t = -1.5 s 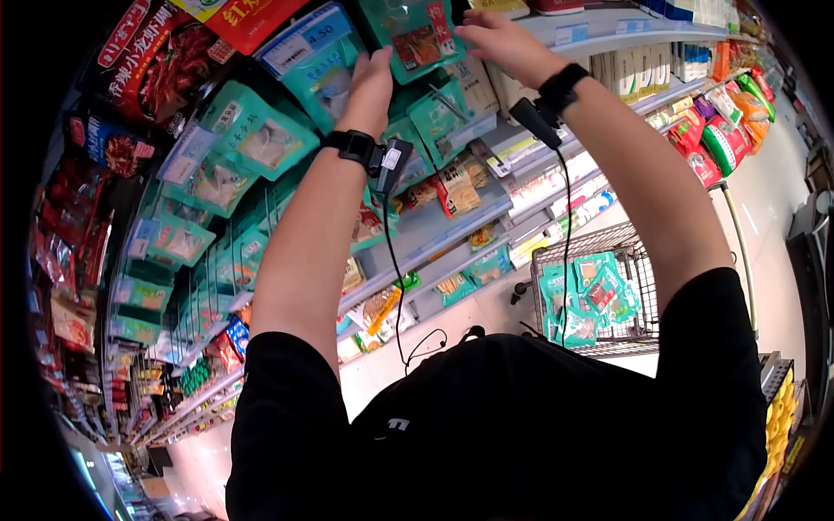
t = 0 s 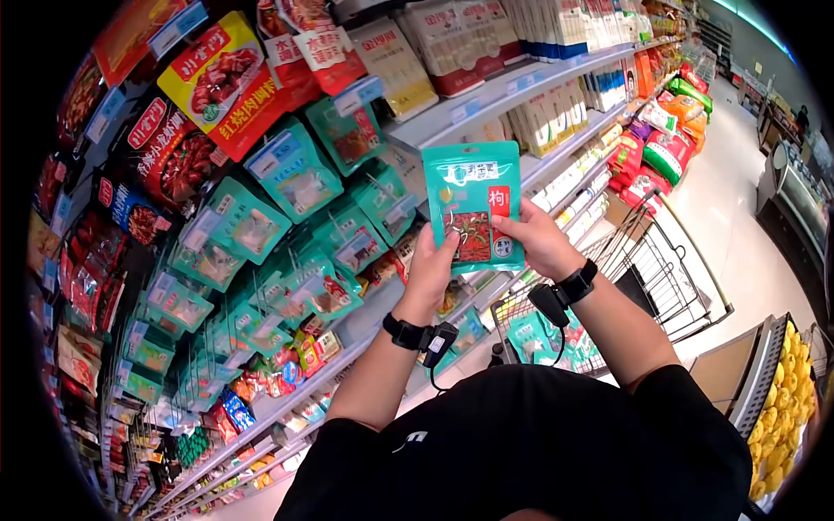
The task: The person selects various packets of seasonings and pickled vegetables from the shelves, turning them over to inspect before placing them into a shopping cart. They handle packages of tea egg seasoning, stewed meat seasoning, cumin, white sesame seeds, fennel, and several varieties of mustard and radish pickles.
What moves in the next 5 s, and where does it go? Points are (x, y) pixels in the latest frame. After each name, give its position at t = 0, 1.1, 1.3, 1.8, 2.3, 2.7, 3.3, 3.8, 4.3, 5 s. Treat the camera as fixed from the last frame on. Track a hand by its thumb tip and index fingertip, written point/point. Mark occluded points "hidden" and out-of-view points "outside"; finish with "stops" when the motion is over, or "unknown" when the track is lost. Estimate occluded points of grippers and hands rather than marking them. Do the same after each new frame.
teal goji berry packet: (473, 208) (544, 254) (558, 289) (573, 324) (581, 324) (589, 333) stops
wire shopping cart: (612, 293) (612, 293) (612, 293) (612, 293) (612, 293) (612, 293) (612, 293) (604, 320) (597, 333) (531, 407)
left hand: (457, 229)/(455, 216) (570, 270)/(565, 259) (576, 293)/(575, 287) (506, 338)/(504, 338) (417, 379)/(425, 382) (386, 418)/(398, 418) unknown
right hand: (497, 215)/(488, 200) (593, 267)/(583, 253) (594, 295)/(587, 290) (596, 319)/(609, 320) (584, 319)/(585, 322) (603, 334)/(602, 338) (710, 280)/(713, 274) (698, 272)/(699, 274) (692, 284)/(691, 281) (645, 339)/(648, 337)

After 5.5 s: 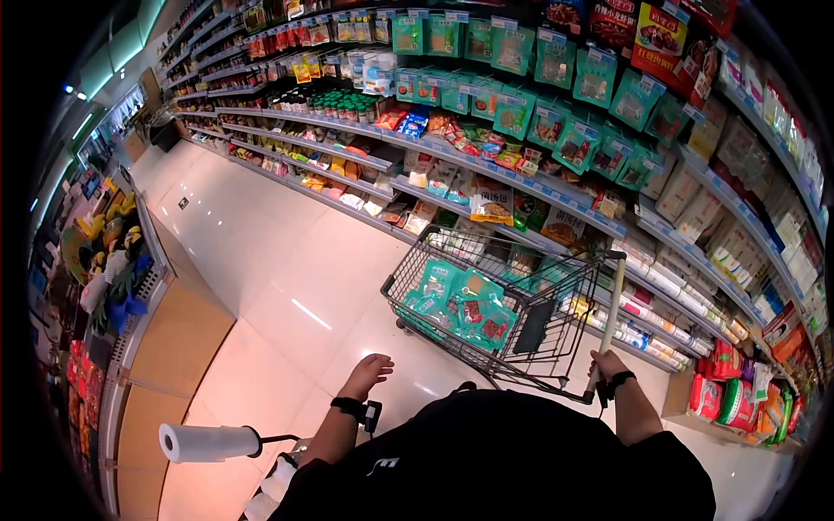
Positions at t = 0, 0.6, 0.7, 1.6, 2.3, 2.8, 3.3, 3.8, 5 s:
wire shopping cart: (498, 307) (415, 278) (405, 273) (369, 232) (371, 209) (370, 206) (346, 195) stops
left hand: (386, 354)/(390, 357) (436, 355)/(433, 345) (441, 356)/(434, 343) (395, 271)/(388, 271) (397, 235)/(388, 234) (353, 250)/(348, 255) (248, 223)/(255, 228) (209, 204)/(214, 207) (278, 102)/(287, 98)
right hand: (592, 349)/(594, 358) (478, 320)/(490, 338) (459, 315)/(475, 335) (436, 214)/(430, 203) (435, 193)/(428, 176) (439, 188)/(425, 177) (320, 161)/(316, 164) (271, 137)/(268, 140) (320, 84)/(331, 81)

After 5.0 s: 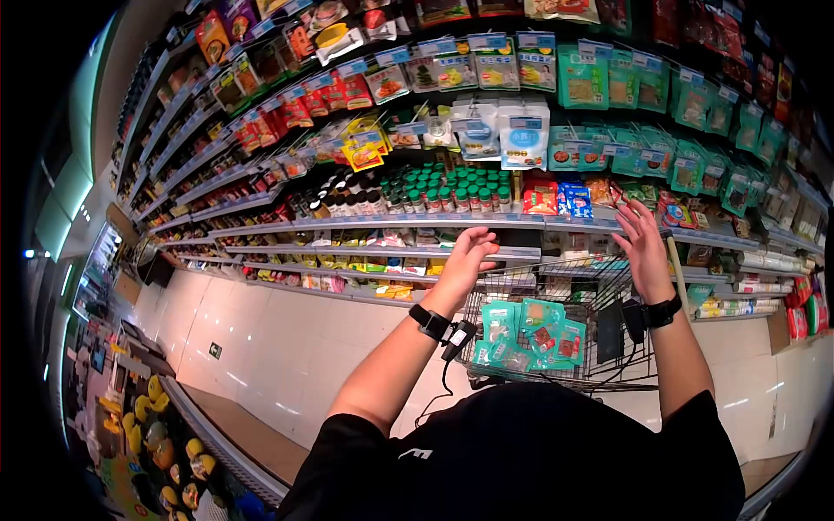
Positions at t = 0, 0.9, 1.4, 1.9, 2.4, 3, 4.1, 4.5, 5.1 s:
green student pickled mustard packet: (494, 63) (481, 60) (484, 65) (472, 116) (506, 190) (540, 238) (562, 342) stops
left hand: (485, 241)/(487, 227) (479, 74)/(470, 67) (480, 78)/(474, 67) (465, 125)/(472, 122) (489, 210)/(494, 188) (522, 244)/(534, 232) (493, 283)/(495, 286) (490, 164)/(496, 161) (479, 72)/(473, 65)
right hand: (645, 215)/(633, 198) (503, 71)/(519, 63) (501, 71)/(513, 70) (485, 122)/(489, 118) (506, 202)/(511, 198) (520, 238)/(526, 231) (572, 314)/(573, 313) (564, 156)/(561, 151) (508, 60)/(515, 63)

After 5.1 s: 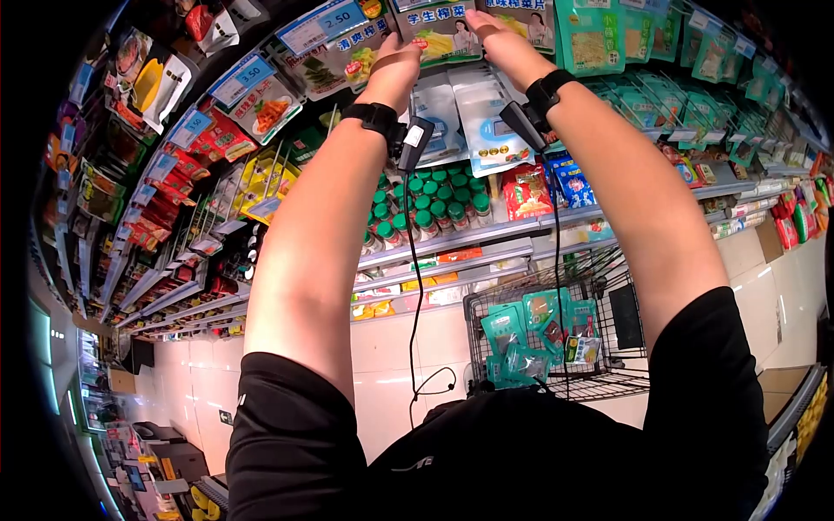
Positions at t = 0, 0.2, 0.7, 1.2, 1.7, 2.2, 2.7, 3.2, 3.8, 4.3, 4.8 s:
green student pickled mustard packet: (439, 29) (437, 25) (451, 116) (536, 257) (546, 261) (587, 308) (576, 355) stops
green original-flavor mustard slices packet: (521, 22) (521, 22) (521, 22) (521, 22) (521, 22) (521, 22) (521, 22) (521, 22) (517, 25) (524, 207) (532, 218)
left hand: (414, 43)/(397, 31) (424, 45)/(409, 38) (441, 137)/(436, 123) (512, 262)/(510, 246) (535, 261)/(546, 256) (531, 291)/(540, 287) (504, 301)/(513, 300) (444, 239)/(455, 232) (410, 253)/(423, 248) (507, 222)/(510, 196) (554, 264)/(557, 236)
right hand: (469, 13)/(472, 13) (461, 24)/(476, 16) (486, 109)/(470, 96) (556, 263)/(542, 247) (537, 306)/(548, 272) (603, 309)/(600, 302) (619, 295)/(620, 288) (566, 60)/(567, 44) (531, 9)/(536, 9) (549, 220)/(541, 196) (553, 279)/(556, 246)

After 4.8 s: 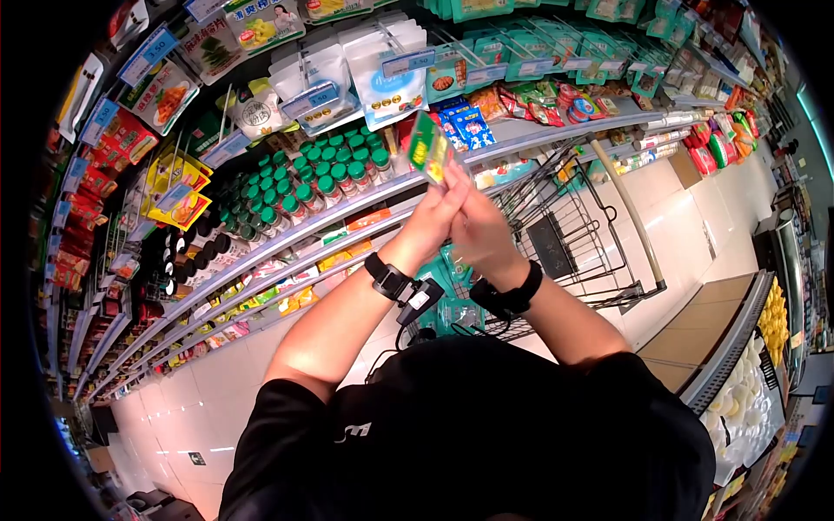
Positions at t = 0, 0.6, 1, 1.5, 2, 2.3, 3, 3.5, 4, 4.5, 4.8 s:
green original-flavor mustard slices packet: (431, 154) (482, 196) (521, 285) (515, 290) (515, 290) (515, 290) (515, 290) (515, 290) (515, 290) (515, 290) hidden
green original-flavor mustard slices packet: outside outside outside outside outside outside outside (380, 156) (406, 191) (533, 295) (513, 300)
left hand: (460, 179)/(459, 159) (467, 214)/(461, 189) (466, 285)/(470, 274) (429, 245)/(434, 240) (360, 233)/(369, 218) (342, 272)/(349, 256) (328, 258)/(340, 242) (307, 177)/(322, 157) (335, 214)/(344, 196) (380, 262)/(386, 266) (399, 267)/(408, 271)
right hand: (462, 194)/(458, 163) (500, 203)/(494, 187) (536, 273)/(527, 264) (531, 143)/(527, 136) outside outside outside (374, 159)/(364, 148) (369, 207)/(368, 195) (524, 292)/(518, 285) (535, 251)/(532, 246)

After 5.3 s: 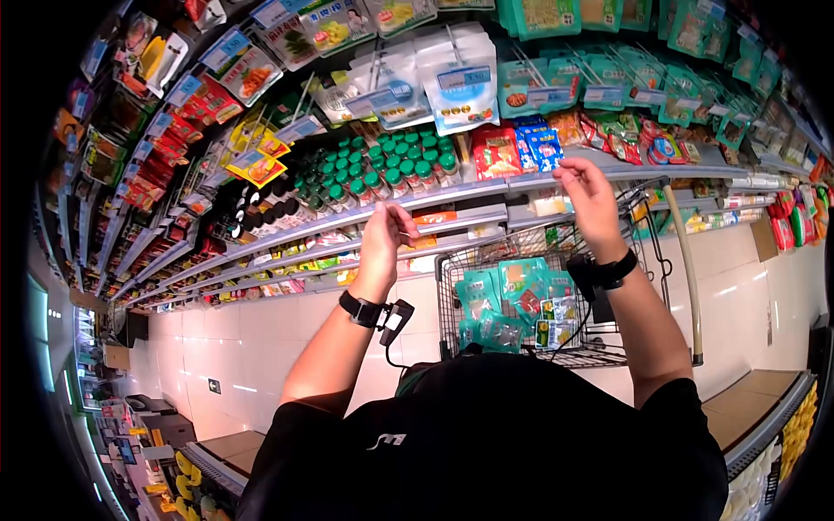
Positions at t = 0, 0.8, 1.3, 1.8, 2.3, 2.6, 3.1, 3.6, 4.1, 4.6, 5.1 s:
green refreshing pickled mustard packet: (334, 22) (334, 17) (359, 7) (356, 25) (366, 53) (431, 148) (498, 207) (575, 252) (570, 313) stops
left hand: (376, 197)/(403, 214) (280, 28)/(299, 23) (319, 25)/(323, 24) (298, 31)/(310, 30) (279, 61)/(292, 60) (364, 147)/(389, 140) (490, 205)/(492, 192) (544, 278)/(552, 243) (367, 110)/(362, 96) (333, 18)/(321, 23) (337, 14)/(331, 14)
right hand: (564, 172)/(559, 160) (340, 11)/outside (343, 17)/(358, 10) (336, 14)/(355, 7) (294, 44)/(296, 39) (379, 149)/(386, 129) (495, 238)/(513, 223) (600, 268)/(596, 253) (635, 259)/(632, 253) (634, 283)/(630, 277) (606, 311)/(602, 305)

